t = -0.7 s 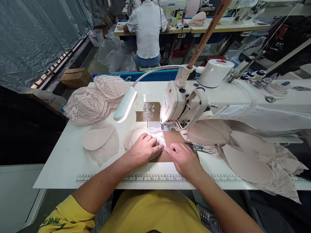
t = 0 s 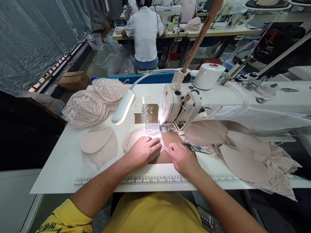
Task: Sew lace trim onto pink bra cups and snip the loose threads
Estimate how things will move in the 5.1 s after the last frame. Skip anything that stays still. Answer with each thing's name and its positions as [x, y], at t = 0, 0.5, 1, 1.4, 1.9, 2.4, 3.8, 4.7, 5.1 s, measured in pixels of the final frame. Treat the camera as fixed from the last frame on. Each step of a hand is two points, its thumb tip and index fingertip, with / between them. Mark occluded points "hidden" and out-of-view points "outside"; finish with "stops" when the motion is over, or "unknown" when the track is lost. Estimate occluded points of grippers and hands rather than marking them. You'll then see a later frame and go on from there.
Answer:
pink bra cup with lace: [141, 140] [142, 137] [141, 127] [140, 125] [147, 141] [148, 145] [147, 138] [147, 128] [146, 127]
left hand: [156, 150]/[162, 146] [155, 147]/[161, 141] [154, 137]/[161, 135] [154, 134]/[161, 129] [152, 135]/[150, 134] [156, 142]/[160, 137] [158, 144]/[162, 137] [159, 137]/[162, 134] [156, 136]/[160, 131]
right hand: [174, 153]/[163, 148] [171, 149]/[163, 146] [169, 141]/[161, 137] [169, 139]/[160, 134] [170, 138]/[161, 134] [170, 139]/[162, 136] [167, 142]/[161, 136] [169, 140]/[161, 136] [167, 139]/[160, 134]

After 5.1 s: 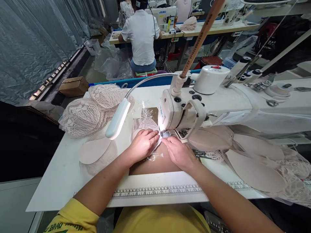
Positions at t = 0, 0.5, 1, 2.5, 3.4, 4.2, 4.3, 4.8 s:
pink bra cup with lace: [146, 133] [146, 131] [145, 133] [145, 133] [144, 132] [143, 124] [142, 122] [139, 122]
left hand: [157, 142]/[161, 136] [158, 148]/[163, 144] [160, 148]/[163, 142] [160, 146]/[157, 146] [161, 146]/[163, 142] [156, 137]/[158, 132] [154, 136]/[157, 131] [147, 132]/[147, 124]

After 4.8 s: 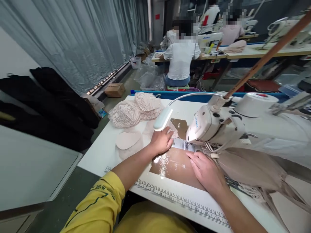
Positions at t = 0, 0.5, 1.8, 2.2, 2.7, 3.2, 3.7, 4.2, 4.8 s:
pink bra cup with lace: [129, 143] [129, 149] [178, 175] [175, 172] [173, 164] [172, 162] [171, 162] [170, 160] [171, 159]
left hand: [173, 139]/[173, 133] [126, 141]/[122, 142] [185, 163]/[184, 161] [185, 163]/[187, 151] [178, 157]/[186, 147] [185, 164]/[186, 158] [184, 162]/[187, 157] [183, 156]/[187, 154] [183, 158]/[190, 154]

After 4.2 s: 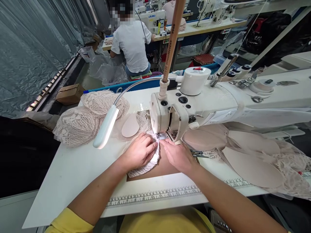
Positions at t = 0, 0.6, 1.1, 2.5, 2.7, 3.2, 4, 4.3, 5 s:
pink bra cup with lace: [145, 158] [145, 157] [145, 151] [144, 144] [144, 143] [142, 140] [142, 136] [141, 135] [149, 150]
left hand: [155, 150]/[158, 145] [155, 152]/[160, 144] [154, 148]/[160, 143] [155, 150]/[160, 143] [155, 151]/[159, 143] [156, 150]/[158, 140] [155, 147]/[159, 142] [154, 145]/[158, 139] [152, 150]/[146, 149]
right hand: [167, 145]/[159, 142] [166, 147]/[158, 142] [166, 146]/[158, 142] [166, 147]/[157, 141] [166, 147]/[158, 142] [167, 154]/[158, 151] [168, 148]/[159, 143] [168, 147]/[158, 142] [168, 145]/[161, 142]

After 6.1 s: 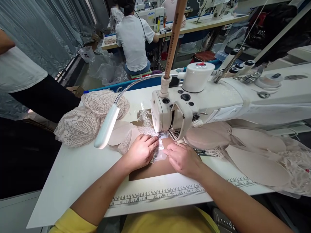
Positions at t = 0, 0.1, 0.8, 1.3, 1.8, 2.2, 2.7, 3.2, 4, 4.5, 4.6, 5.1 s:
pink bra cup with lace: [145, 144] [145, 144] [138, 134] [133, 133] [123, 136] [150, 164] [149, 162] [152, 177] [152, 180] [152, 185] [152, 186] [155, 183]
dark metal thread snips: [202, 153] [202, 153] [202, 153] [202, 153] [195, 152] [191, 152] [193, 159] [162, 152] [162, 157] [159, 159] [161, 158] [167, 158]
left hand: [154, 149]/[161, 142] [154, 148]/[161, 142] [149, 140]/[155, 133] [150, 140]/[150, 131] [138, 136]/[141, 138] [152, 158]/[154, 142] [143, 150]/[144, 138] [153, 159]/[152, 155] [157, 161]/[158, 160] [159, 166]/[144, 167] [160, 166]/[145, 168] [138, 165]/[145, 155]
right hand: [171, 154]/[164, 154] [171, 154]/[164, 154] [165, 147]/[158, 141] [165, 148]/[158, 145] [206, 162]/[189, 154] [195, 153]/[193, 158] [193, 163]/[186, 158] [155, 153]/[158, 157] [159, 157]/[156, 155] [157, 160]/[156, 160] [156, 158]/[157, 160] [161, 161]/[164, 164]

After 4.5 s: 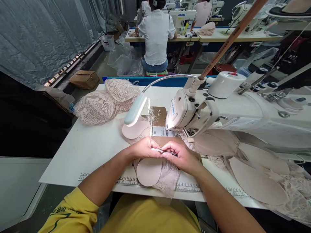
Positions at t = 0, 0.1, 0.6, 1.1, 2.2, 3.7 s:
pink bra cup with lace: [136, 129] [136, 129] [136, 129] [136, 129] [138, 139] [141, 170]
pink bra cup with lace: [155, 172] [155, 173] [157, 173] [159, 172] [173, 175] [176, 180]
dark metal thread snips: [166, 152] [167, 152] [173, 153] [169, 150] [167, 162] [167, 148]
left hand: [166, 157]/[151, 155] [166, 158]/[152, 156] [145, 153]/[152, 146] [150, 148]/[154, 139] [145, 130]/[144, 126] [160, 152]/[161, 152]
right hand: [163, 153]/[162, 153] [163, 151]/[163, 153] [166, 155]/[168, 158] [162, 151]/[162, 153] [174, 163]/[170, 166] [165, 149]/[160, 146]

